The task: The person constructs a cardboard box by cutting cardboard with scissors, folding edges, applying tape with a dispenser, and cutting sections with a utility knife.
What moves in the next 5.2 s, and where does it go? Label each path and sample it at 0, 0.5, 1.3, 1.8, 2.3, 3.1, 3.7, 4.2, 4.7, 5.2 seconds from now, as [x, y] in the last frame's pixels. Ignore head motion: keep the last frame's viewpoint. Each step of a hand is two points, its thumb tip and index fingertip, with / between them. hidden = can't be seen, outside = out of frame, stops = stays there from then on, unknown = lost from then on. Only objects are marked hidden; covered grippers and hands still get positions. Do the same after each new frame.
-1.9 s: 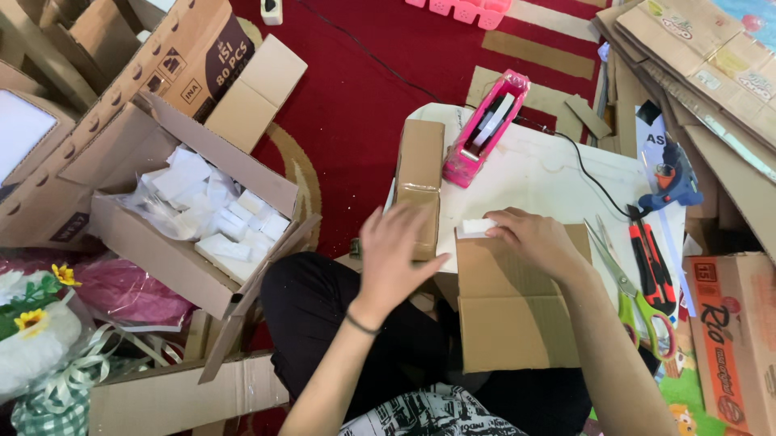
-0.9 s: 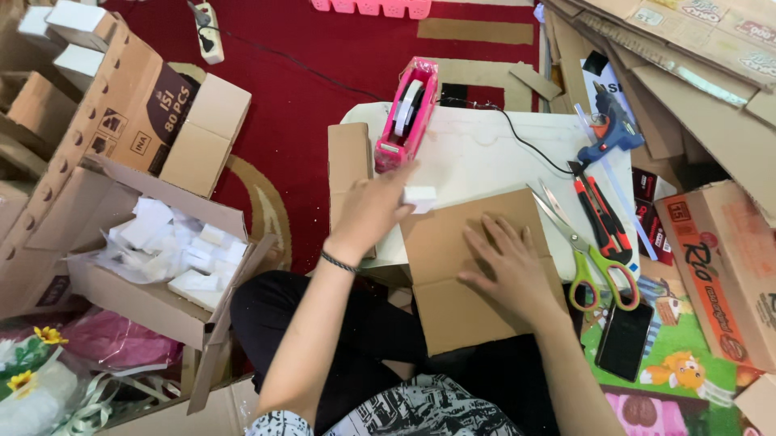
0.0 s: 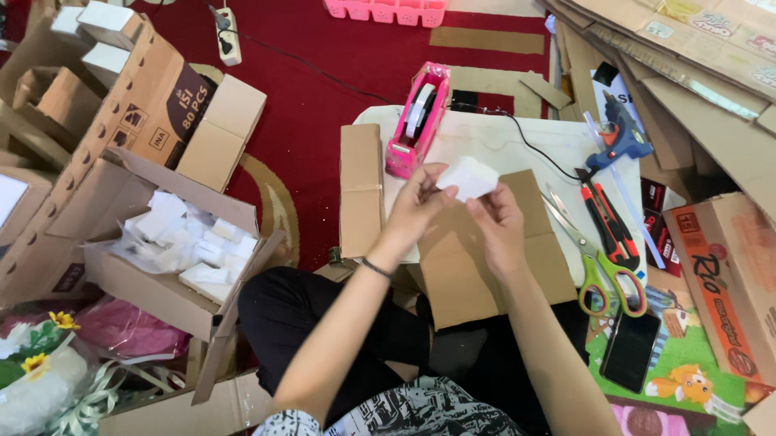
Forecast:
small white foam block: [467, 179] [431, 192] [410, 192] [408, 192] [409, 193] [426, 187] [422, 192] [428, 184] [425, 189] [426, 190]
left hand: [457, 190]/[450, 166] [411, 285]/[416, 282] [411, 295]/[417, 296] [410, 296]/[417, 302] [414, 299]/[419, 305] [409, 303]/[415, 306] [413, 307]/[418, 310] [413, 306]/[419, 310] [408, 303]/[412, 312] [399, 283]/[400, 284]
right hand: [468, 201]/[476, 184] [437, 197]/[427, 173] [408, 193]/[400, 181] [409, 191]/[400, 180] [409, 192]/[402, 182] [420, 205]/[425, 175] [430, 207]/[421, 178] [428, 198]/[436, 175] stops

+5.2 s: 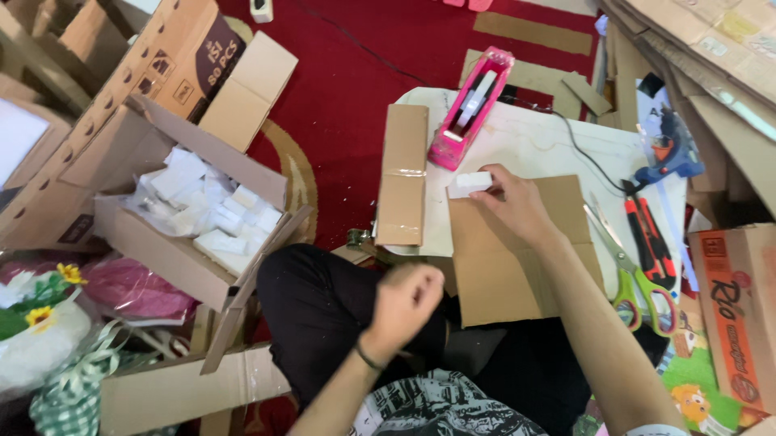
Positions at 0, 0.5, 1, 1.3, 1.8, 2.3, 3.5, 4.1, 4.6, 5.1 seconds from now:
wide creased brown cardboard sheet: [524, 249] [524, 249] [524, 249] [522, 250] [536, 235] stops
red and black utility knife: [647, 239] [647, 239] [647, 239] [647, 239] [647, 239] [666, 230] [495, 201] [496, 208] [500, 213] [502, 215]
left hand: [440, 278]/[441, 279] [461, 200]/[469, 170] [456, 196]/[459, 184] [460, 194]/[458, 186] [452, 190]/[451, 181] [456, 194]/[454, 180] [460, 192]/[459, 177] [459, 193]/[457, 177] [451, 192]/[453, 177] [451, 184]/[453, 176]
right hand: [474, 195]/[480, 174] [474, 199]/[479, 175] [537, 229]/[538, 225] [542, 312]/[527, 326] [647, 261]/[641, 272] [654, 247]/[687, 236] [501, 226]/[501, 188] [494, 231]/[493, 188] [497, 238]/[495, 193] [499, 239]/[494, 195]

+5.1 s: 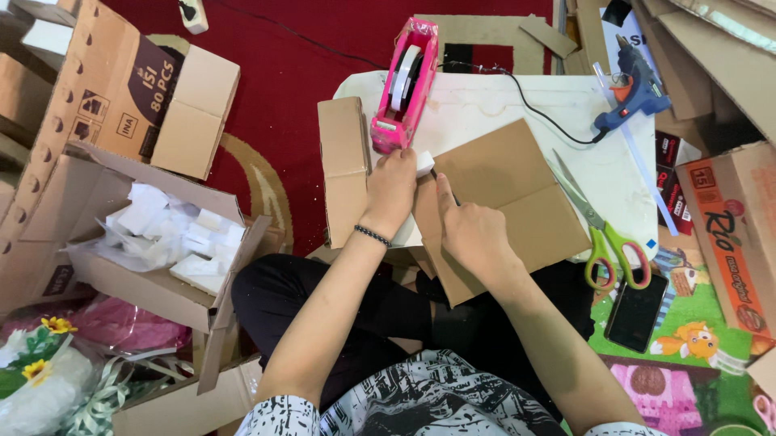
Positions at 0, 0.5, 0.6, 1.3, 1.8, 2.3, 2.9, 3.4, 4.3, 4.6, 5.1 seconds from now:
red and black utility knife: [453, 200] [440, 202] [439, 199] [455, 206] [454, 197] [450, 199] [447, 207] [451, 229] [463, 272] [469, 283] [483, 306]
right hand: [453, 226]/[443, 180] [450, 222]/[441, 180] [446, 221]/[439, 178] [455, 226]/[459, 175] [459, 226]/[448, 181] [456, 229]/[446, 182] [457, 241]/[449, 191] [464, 264]/[454, 211] [490, 306]/[464, 260] [493, 316]/[471, 269] [498, 341]/[484, 295]

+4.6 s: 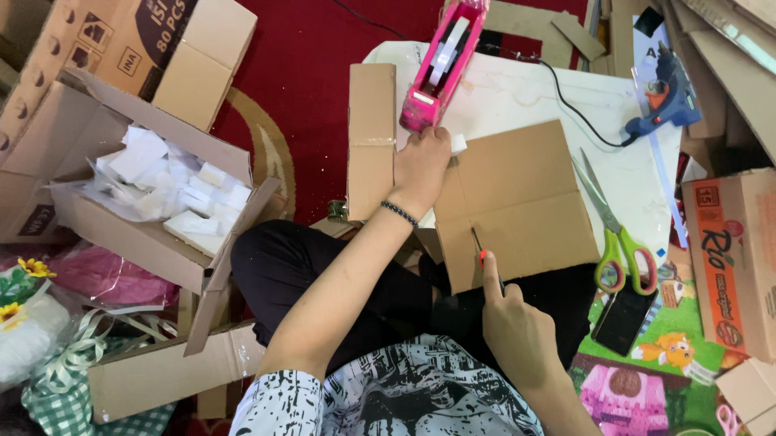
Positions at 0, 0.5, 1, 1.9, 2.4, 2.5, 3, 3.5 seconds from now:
red and black utility knife: [489, 269] [496, 294] [498, 307] [653, 215] [640, 187] [638, 184] [655, 200] [655, 200]
right hand: [506, 304]/[491, 256] [505, 330]/[498, 284] [512, 350]/[501, 301] [634, 253]/[690, 198] [636, 210]/[655, 187] [630, 209]/[657, 185] [465, 152]/[454, 123] [472, 140]/[466, 123]

